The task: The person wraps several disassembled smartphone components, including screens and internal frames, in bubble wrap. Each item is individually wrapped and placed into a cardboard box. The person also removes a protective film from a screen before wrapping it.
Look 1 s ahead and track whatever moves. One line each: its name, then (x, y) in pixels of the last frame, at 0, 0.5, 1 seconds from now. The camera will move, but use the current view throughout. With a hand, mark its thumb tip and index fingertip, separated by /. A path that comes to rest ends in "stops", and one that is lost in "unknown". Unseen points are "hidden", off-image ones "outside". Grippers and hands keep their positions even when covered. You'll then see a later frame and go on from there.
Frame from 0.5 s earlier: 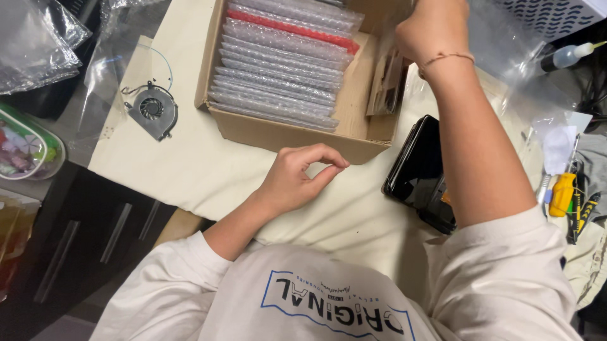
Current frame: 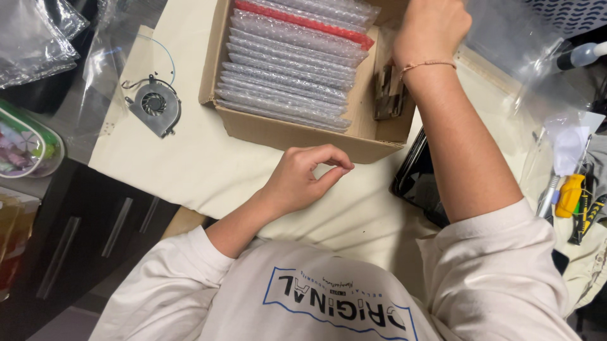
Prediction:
phone component in a clear plastic sleeve: (390, 76) (388, 80) (403, 76)
left hand: (342, 166)/(348, 168) (345, 170)/(350, 170) (371, 192)/(374, 190)
right hand: (431, 22)/(416, 17) (419, 22)/(407, 24) (458, 74)/(482, 68)

